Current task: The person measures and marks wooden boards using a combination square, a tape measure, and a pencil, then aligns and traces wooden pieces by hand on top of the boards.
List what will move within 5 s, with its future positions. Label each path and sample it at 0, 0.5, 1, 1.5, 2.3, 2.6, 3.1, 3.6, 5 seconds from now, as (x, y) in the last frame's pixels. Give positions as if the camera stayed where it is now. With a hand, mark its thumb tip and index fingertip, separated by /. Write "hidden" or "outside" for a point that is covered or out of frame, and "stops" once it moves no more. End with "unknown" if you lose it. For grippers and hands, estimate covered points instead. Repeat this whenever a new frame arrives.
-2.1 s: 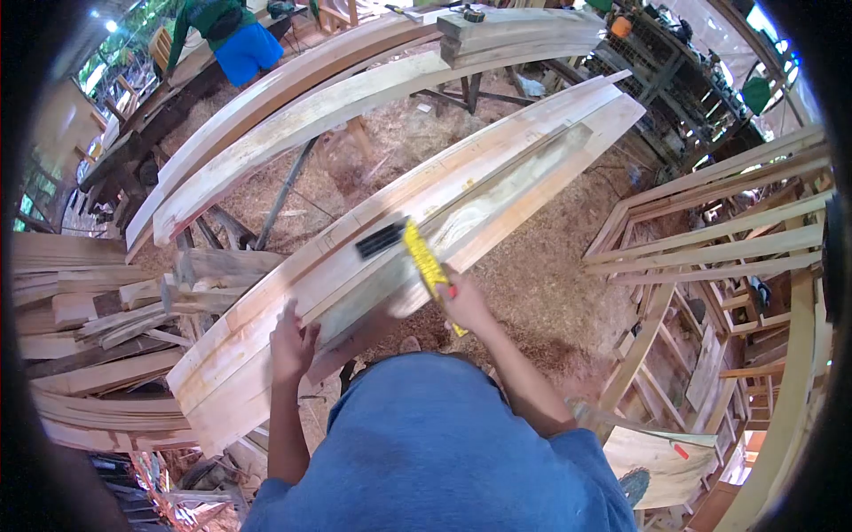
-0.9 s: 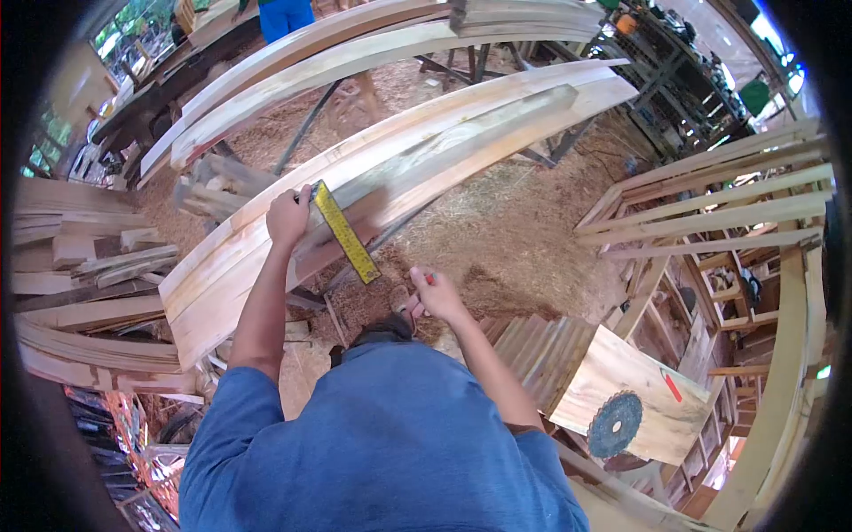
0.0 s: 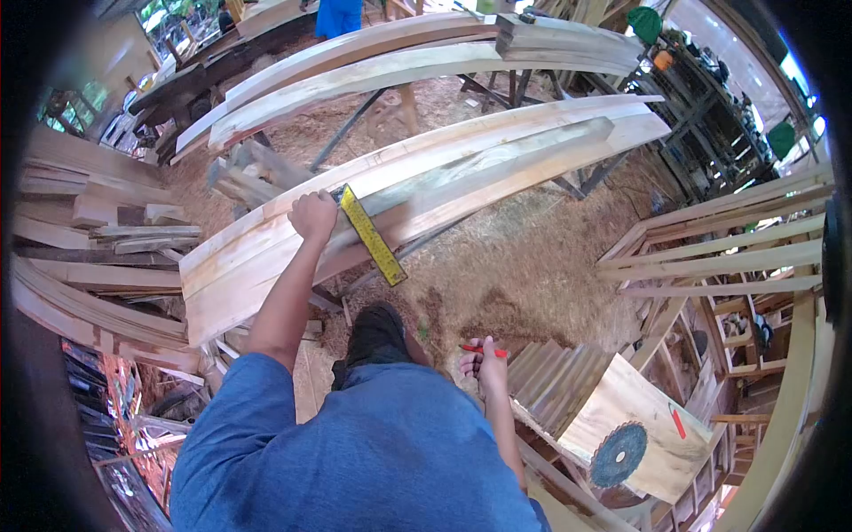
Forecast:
yellow try square with black handle: (369, 233) (367, 237) (377, 233) (364, 239) (366, 244) (352, 202) (307, 223) (312, 213) (312, 213)
red carpenter pencil: (486, 350) (480, 346) (470, 339) (466, 321) (532, 303) (550, 215) (548, 75) (523, 5) (459, 180)
black and yellow tape measure: (527, 17) (527, 17) (527, 17) (527, 17) (527, 17) (527, 17) (527, 17) hidden (436, 193)
left hand: (325, 190)/(318, 201) (332, 189)/(325, 200) (346, 192)/(331, 204) (344, 190)/(331, 200) (341, 189)/(334, 202) (301, 194)/(302, 206) (275, 249)/(266, 259) (350, 244)/(339, 255) (446, 198)/(421, 164)
right hand: (491, 335)/(470, 345) (483, 332)/(465, 339) (473, 327)/(455, 328) (463, 305)/(447, 316) (536, 288)/(518, 291) (554, 201)/(540, 207) (550, 56)/(546, 62) (509, 10)/(517, 4) (447, 189)/(445, 185)

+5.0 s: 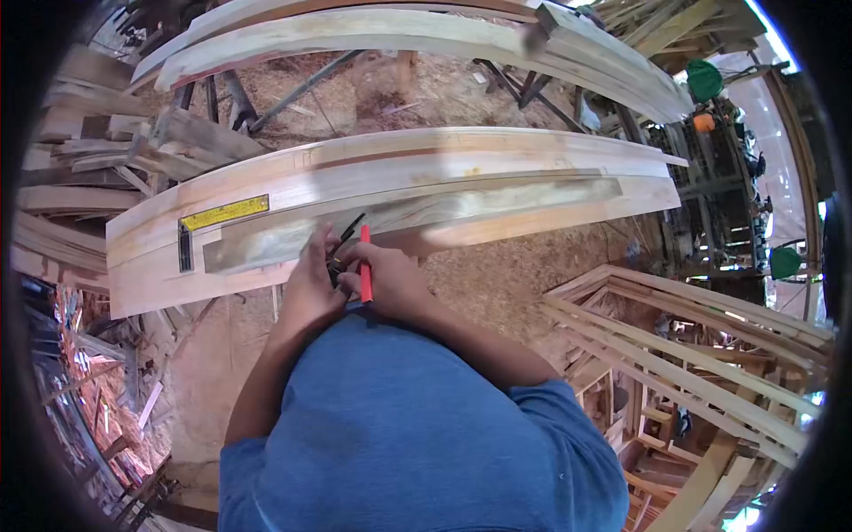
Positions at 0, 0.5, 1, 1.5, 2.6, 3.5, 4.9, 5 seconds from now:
yellow try square with black handle: (222, 214) (222, 214) (222, 214) (222, 214) (222, 214) (211, 209) (276, 274) (275, 273)
red carpenter pencil: (366, 263) (499, 193) (499, 203) (498, 202) (481, 203) (471, 190) (280, 239) (278, 243)
black and yellow tape measure: (338, 263) (203, 281) (191, 268) (191, 270) (182, 271) (160, 271) stops
left hand: (348, 273)/(326, 222) (228, 282)/(207, 274) (208, 266)/(190, 264) (210, 267)/(195, 267) (197, 255)/(179, 250) (175, 219)/(166, 226) (249, 231)/(239, 212) (248, 231)/(239, 211)
right hand: (344, 278)/(346, 265) (471, 190)/(478, 199) (479, 203)/(482, 202) (483, 204)/(483, 206) (462, 200)/(460, 190) (486, 174)/(450, 171) (267, 235)/(269, 224) (266, 242)/(265, 227)

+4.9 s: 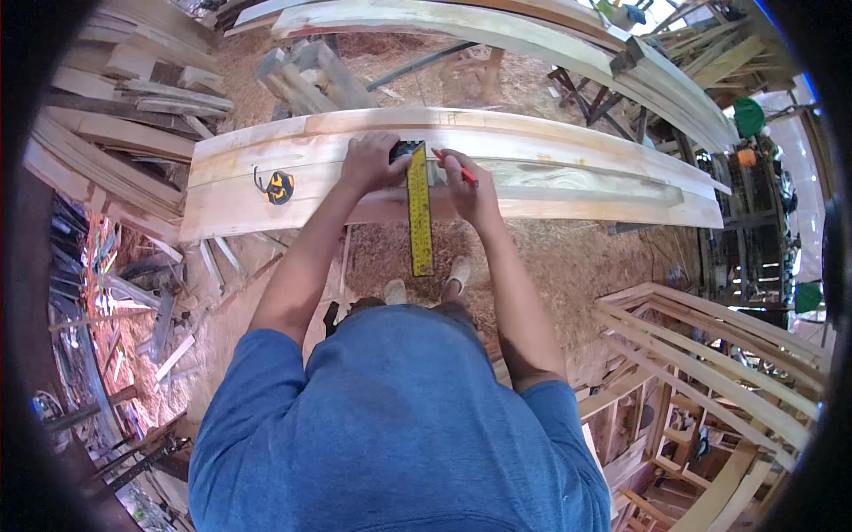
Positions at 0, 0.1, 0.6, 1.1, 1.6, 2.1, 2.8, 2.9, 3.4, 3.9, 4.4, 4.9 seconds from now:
yellow try square with black handle: (419, 207) (419, 207) (419, 206) (419, 206) (419, 206) (427, 206) (431, 206) (431, 205) (431, 205) (432, 207) (477, 206) (479, 206)
red carpenter pencil: (455, 166) (454, 168) (449, 193) (451, 185) (452, 187) (511, 202) (466, 161) (465, 161) (482, 169) (483, 232) (541, 198) (507, 167)
left hand: (409, 159)/(396, 143) (408, 159)/(396, 142) (409, 158)/(397, 142) (409, 158)/(399, 142) (408, 158)/(400, 142) (416, 159)/(403, 146) (422, 155)/(405, 144) (423, 154)/(405, 143) (424, 154)/(405, 147) (424, 156)/(407, 147) (467, 159)/(453, 147) (468, 160)/(454, 147)
right hand: (449, 158)/(443, 153) (445, 164)/(441, 154) (445, 190)/(441, 177) (445, 177)/(439, 169) (444, 177)/(440, 171) (496, 179)/(492, 178) (444, 157)/(449, 156) (442, 157)/(447, 157) (459, 159)/(461, 160) (462, 221)/(465, 223) (526, 179)/(522, 184) (493, 158)/(497, 161)

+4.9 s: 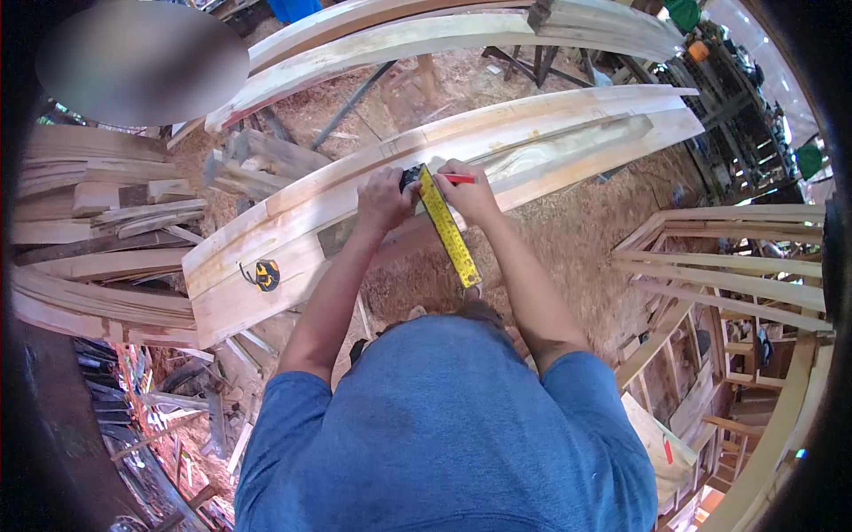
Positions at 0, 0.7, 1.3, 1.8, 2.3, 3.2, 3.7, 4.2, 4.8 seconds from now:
red carpenter pencil: (455, 178) (474, 199) (473, 172) (459, 187) (490, 206) hidden hidden hidden hidden
right hand: (437, 176)/(443, 176) (453, 200)/(457, 200) (451, 166)/(451, 166) (440, 183)/(440, 180) (471, 213)/(470, 213) unknown

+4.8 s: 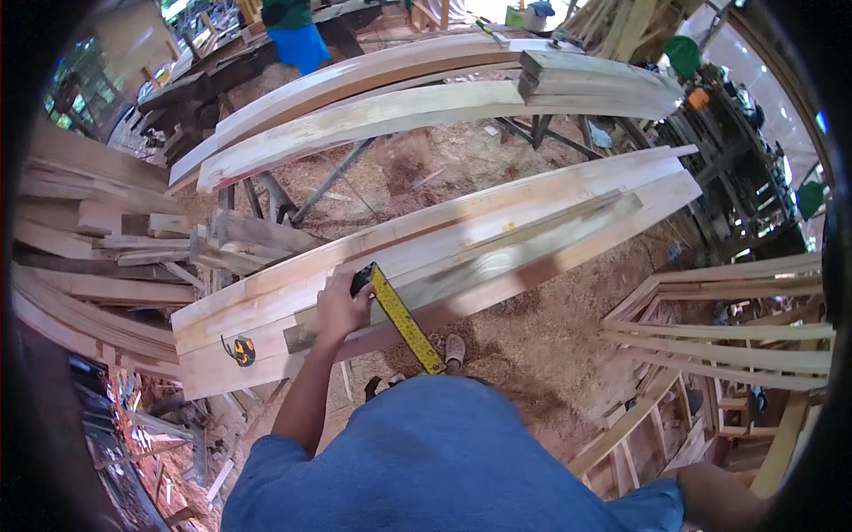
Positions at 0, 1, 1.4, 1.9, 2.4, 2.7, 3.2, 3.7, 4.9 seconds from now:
yellow try square with black handle: (403, 317) (403, 311) (404, 309) (484, 301) (510, 289) stops
red carpenter pencil: hidden hidden hidden (674, 310) (585, 271) (561, 256) (536, 257) (541, 243) (547, 259)
left hand: (371, 287)/(356, 277) (369, 284)/(351, 273) (367, 282)/(352, 271) (461, 261)/(445, 252) (491, 248)/(473, 244) (492, 248)/(476, 241) (492, 248)/(476, 239) (493, 249)/(479, 237) (491, 251)/(474, 243)

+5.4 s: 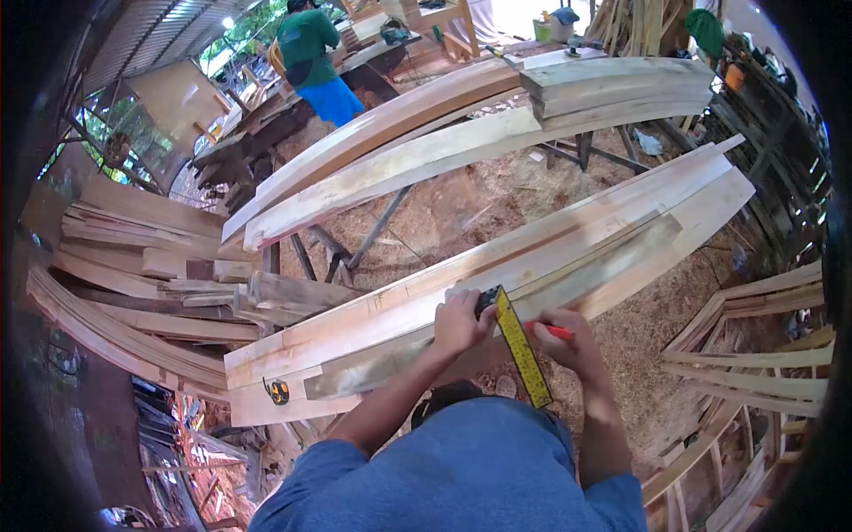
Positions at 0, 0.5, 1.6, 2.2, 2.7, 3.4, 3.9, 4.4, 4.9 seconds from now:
yellow try square with black handle: (520, 346) (549, 333) (576, 319) (575, 318) (575, 317) (569, 320) (622, 292) (673, 255) (678, 249)
red carpenter pencil: (551, 330) (618, 346) (598, 290) (604, 317) (596, 282) (636, 364) (669, 367) (712, 310) (721, 245)
left hand: (494, 310)/(478, 299) (523, 295)/(507, 290) (551, 280)/(534, 278) (550, 280)/(532, 275) (551, 280)/(534, 276) (545, 283)/(528, 281) (599, 256)/(583, 250) (649, 228)/(636, 221) (659, 218)/(644, 210)
right hand: (539, 330)/(538, 323) (608, 339)/(606, 330) (585, 288)/(583, 280) (594, 312)/(587, 299) (588, 280)/(584, 279) (634, 355)/(627, 361) (665, 358)/(660, 360) (703, 294)/(699, 296) (711, 235)/(704, 232)

